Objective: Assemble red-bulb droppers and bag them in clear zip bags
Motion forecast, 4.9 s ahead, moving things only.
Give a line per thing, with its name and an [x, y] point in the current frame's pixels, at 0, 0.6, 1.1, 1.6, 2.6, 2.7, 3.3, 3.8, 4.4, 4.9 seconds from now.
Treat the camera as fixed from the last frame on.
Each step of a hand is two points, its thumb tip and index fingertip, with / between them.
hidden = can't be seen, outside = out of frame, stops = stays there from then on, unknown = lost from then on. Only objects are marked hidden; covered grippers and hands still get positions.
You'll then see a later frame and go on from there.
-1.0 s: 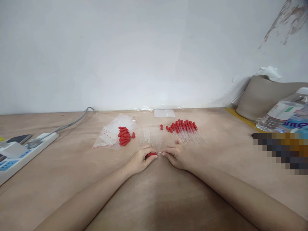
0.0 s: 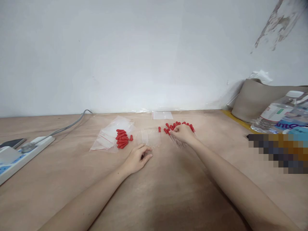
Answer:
red rubber bulb: [131, 138] [131, 138] [131, 138] [131, 137] [152, 151] [152, 150] [154, 157] [154, 159] [154, 151] [171, 128]
clear glass dropper tube: hidden hidden hidden [159, 140] [163, 149] [163, 149] [163, 156] [162, 157] [163, 155] [176, 134]
left hand: [151, 155]/[152, 152] [151, 155]/[153, 154] [151, 155]/[153, 154] [135, 137]/[131, 139] [153, 153]/[154, 147] [153, 153]/[156, 150] [156, 157]/[158, 160] [157, 161]/[158, 161] [152, 155]/[154, 148] [151, 155]/[153, 155]
right hand: [171, 132]/[174, 137] [161, 133]/[164, 134] [164, 130]/[166, 132] [161, 136]/[163, 136] [170, 151]/[168, 151] [169, 152]/[167, 152] [168, 154]/[165, 156] [167, 156]/[167, 159] [168, 155]/[170, 161] [174, 131]/[176, 133]

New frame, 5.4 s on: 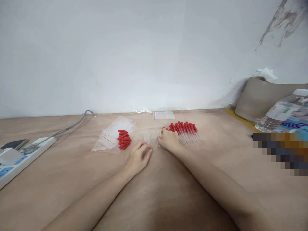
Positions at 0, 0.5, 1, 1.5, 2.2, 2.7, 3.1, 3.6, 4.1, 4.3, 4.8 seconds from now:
pile of red rubber bulbs: [124, 139] [124, 139] [124, 139] [129, 137] [138, 135] [137, 140] stops
bunch of clear glass tubes: [149, 137] [151, 138] [157, 137] stops
red rubber bulb: hidden hidden hidden hidden hidden [130, 132] [123, 123] [155, 154] [156, 155] [157, 159] [156, 161]
clear glass dropper tube: hidden [161, 139] [165, 135] [179, 142] [179, 141] [179, 141] [179, 140] [167, 152] [164, 155] [165, 158] [165, 160]
left hand: [151, 150]/[152, 149] [153, 147]/[151, 138] [152, 139]/[150, 131] [133, 136]/[132, 133] [145, 131]/[141, 131] [130, 129]/[129, 128] [126, 125]/[126, 123] [158, 156]/[160, 154] [159, 156]/[161, 157] [160, 159]/[162, 162] [161, 162]/[162, 163]
right hand: [160, 136]/[162, 134] [163, 137]/[164, 136] [167, 136]/[166, 131] [183, 145]/[181, 138] [183, 144]/[181, 138] [182, 144]/[180, 138] [183, 143]/[179, 140] [174, 154]/[169, 152] [171, 156]/[165, 155] [172, 157]/[165, 156] [169, 159]/[170, 163]

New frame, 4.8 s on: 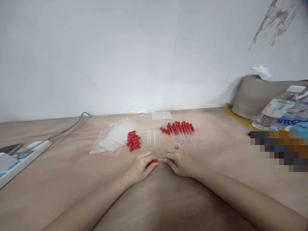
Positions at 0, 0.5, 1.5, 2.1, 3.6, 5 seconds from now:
red rubber bulb: [153, 162] [163, 136] hidden hidden hidden hidden
clear glass dropper tube: [162, 160] [170, 144] hidden hidden hidden hidden
red rubber bulb: hidden hidden hidden [130, 133] [132, 121] [150, 157]
clear glass dropper tube: hidden hidden [162, 137] [170, 139] [177, 143] [159, 155]
left hand: [157, 163]/[159, 163] [152, 158]/[154, 152] [152, 158]/[154, 159] [128, 131]/[126, 133] [131, 124]/[132, 123] [153, 157]/[155, 160]
right hand: [165, 159]/[167, 164] [172, 145]/[173, 150] [165, 137]/[166, 138] [172, 140]/[171, 142] [182, 146]/[179, 144] [165, 154]/[161, 155]

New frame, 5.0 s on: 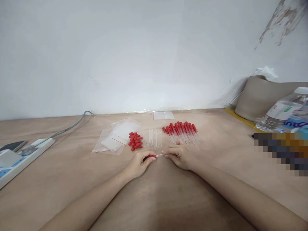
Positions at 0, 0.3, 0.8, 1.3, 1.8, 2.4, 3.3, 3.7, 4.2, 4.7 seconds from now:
red rubber bulb: [153, 157] [153, 157] [151, 159] [152, 155] [174, 127] hidden hidden hidden hidden hidden
clear glass dropper tube: [161, 155] [162, 156] [161, 158] [161, 157] [178, 134] hidden hidden hidden hidden hidden
red rubber bulb: hidden hidden hidden hidden hidden hidden [132, 134] [138, 135] [155, 154] [156, 154]
clear glass dropper tube: hidden hidden hidden hidden hidden [162, 137] [179, 143] [177, 144] [168, 151] [166, 155]
left hand: [155, 157]/[157, 160] [157, 159]/[158, 161] [157, 160]/[157, 161] [154, 157]/[155, 149] [153, 158]/[154, 155] [154, 158]/[154, 157] [133, 137]/[130, 139] [138, 139]/[140, 133] [157, 155]/[157, 154] [158, 156]/[160, 154]
right hand: [167, 154]/[163, 155] [167, 155]/[164, 157] [163, 157]/[166, 164] [163, 156]/[164, 160] [176, 131]/[180, 137] [164, 136]/[168, 139] [181, 144]/[182, 145] [180, 145]/[180, 144] [174, 156]/[171, 153] [172, 160]/[169, 160]

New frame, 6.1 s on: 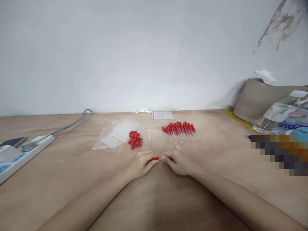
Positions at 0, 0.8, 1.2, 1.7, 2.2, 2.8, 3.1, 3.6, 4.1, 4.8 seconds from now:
red rubber bulb: [154, 159] [169, 125] hidden hidden hidden hidden hidden hidden hidden hidden
clear glass dropper tube: [162, 158] [174, 132] hidden hidden hidden hidden hidden hidden hidden hidden
red rubber bulb: hidden hidden hidden hidden [139, 139] [152, 147] [152, 152] [153, 152] [154, 157] [153, 156]
clear glass dropper tube: hidden hidden hidden [161, 138] [174, 139] [174, 145] [166, 150] [163, 153] [163, 157] [161, 156]
left hand: [158, 160]/[160, 160] [153, 156]/[155, 154] [153, 157]/[155, 157] [148, 148]/[148, 147] [141, 137]/[141, 142] [149, 149]/[153, 145] [155, 153]/[155, 153] [156, 154]/[157, 151] [157, 159]/[159, 159] [156, 159]/[159, 158]
right hand: [163, 157]/[165, 166] [172, 132]/[175, 137] [167, 134]/[170, 138] [161, 138]/[165, 140] [176, 142]/[178, 145] [178, 146]/[177, 147] [172, 154]/[168, 153] [169, 157]/[165, 157] [169, 156]/[166, 158] [164, 157]/[164, 163]

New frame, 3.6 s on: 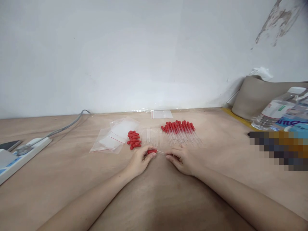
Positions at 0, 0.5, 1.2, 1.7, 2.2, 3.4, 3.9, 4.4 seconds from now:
red rubber bulb: [152, 151] [153, 157] [153, 156] [178, 122] [181, 125] hidden hidden hidden
clear glass dropper tube: [163, 153] [162, 156] [161, 156] [182, 129] [185, 131] hidden hidden hidden
red rubber bulb: hidden hidden hidden hidden hidden [131, 133] [132, 134] [143, 139]
clear glass dropper tube: hidden hidden hidden hidden hidden [162, 135] [178, 145] [176, 143]
left hand: [155, 153]/[156, 150] [157, 158]/[158, 159] [156, 159]/[159, 157] [153, 158]/[155, 156] [153, 158]/[155, 156] [128, 131]/[126, 129] [133, 132]/[133, 133] [143, 140]/[144, 137]
right hand: [169, 156]/[165, 156] [169, 156]/[166, 158] [163, 156]/[164, 163] [181, 126]/[184, 132] [182, 129]/[185, 132] [164, 135]/[165, 139] [180, 146]/[183, 149] [179, 145]/[178, 146]

